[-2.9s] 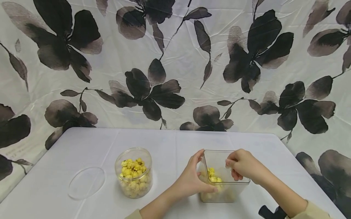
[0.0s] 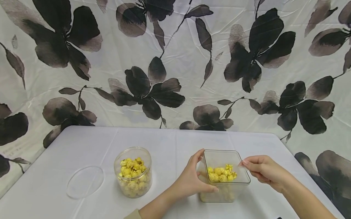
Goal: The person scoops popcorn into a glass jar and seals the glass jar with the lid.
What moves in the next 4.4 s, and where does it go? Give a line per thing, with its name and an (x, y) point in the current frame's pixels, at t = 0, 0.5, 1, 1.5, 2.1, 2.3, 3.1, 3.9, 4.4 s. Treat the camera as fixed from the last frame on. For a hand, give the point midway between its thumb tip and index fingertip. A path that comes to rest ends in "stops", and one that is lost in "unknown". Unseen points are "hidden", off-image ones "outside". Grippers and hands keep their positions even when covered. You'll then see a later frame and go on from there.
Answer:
translucent plastic scoop: (225, 173) (225, 175) (224, 174) (226, 173) (228, 173) (228, 172) (229, 171) (230, 170) (231, 168)
right hand: (234, 165) (234, 166) (232, 166) (235, 164) (240, 164) (240, 164) (241, 164) (243, 162) (244, 162)

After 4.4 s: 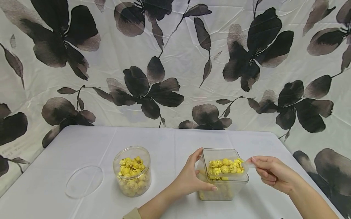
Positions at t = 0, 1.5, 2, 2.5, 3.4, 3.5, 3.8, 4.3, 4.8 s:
translucent plastic scoop: (229, 167) (228, 160) (222, 156) (215, 153) (199, 151) (198, 150) (190, 150) (179, 149) (166, 149)
left hand: (204, 164) (195, 162) (185, 157) (171, 155) (142, 152) (139, 152) (126, 152) (118, 157) (120, 161)
right hand: (243, 161) (243, 153) (237, 149) (231, 146) (213, 142) (212, 142) (205, 141) (195, 139) (183, 139)

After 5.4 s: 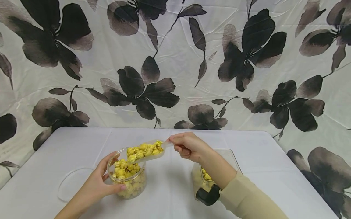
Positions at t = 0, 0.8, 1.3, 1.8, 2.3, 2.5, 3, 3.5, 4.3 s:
translucent plastic scoop: (148, 151) (141, 154) (139, 153) (140, 151) (144, 146) (149, 142) (162, 138) (177, 136) (212, 144)
right hand: (163, 140) (152, 139) (145, 138) (142, 141) (148, 137) (155, 134) (176, 127) (192, 127) (223, 136)

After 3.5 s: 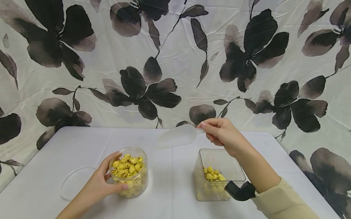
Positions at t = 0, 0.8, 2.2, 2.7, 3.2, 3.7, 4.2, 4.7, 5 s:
translucent plastic scoop: (179, 136) (214, 144) (217, 171) stops
left hand: (120, 165) (120, 165) (120, 165) (120, 165) (119, 165) (112, 164) (100, 164) (88, 165) (82, 167)
right hand: (194, 128) (225, 137) (220, 162) (224, 152) (218, 141) (202, 140) (180, 144) (162, 151) (155, 155)

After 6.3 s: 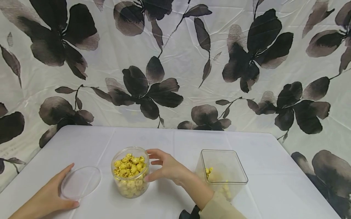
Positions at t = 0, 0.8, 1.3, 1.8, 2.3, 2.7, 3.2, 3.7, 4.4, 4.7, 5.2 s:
clear round jar lid: (81, 182) (82, 182) (82, 179) (87, 174) (89, 168) (87, 163) (99, 155) (119, 154) (130, 160) stops
left hand: (73, 179) (75, 178) (76, 173) (82, 167) (85, 164) (83, 162) (92, 153) (122, 151) (136, 158) (141, 161) (142, 160)
right hand: (141, 163) (132, 164) (132, 164) unknown

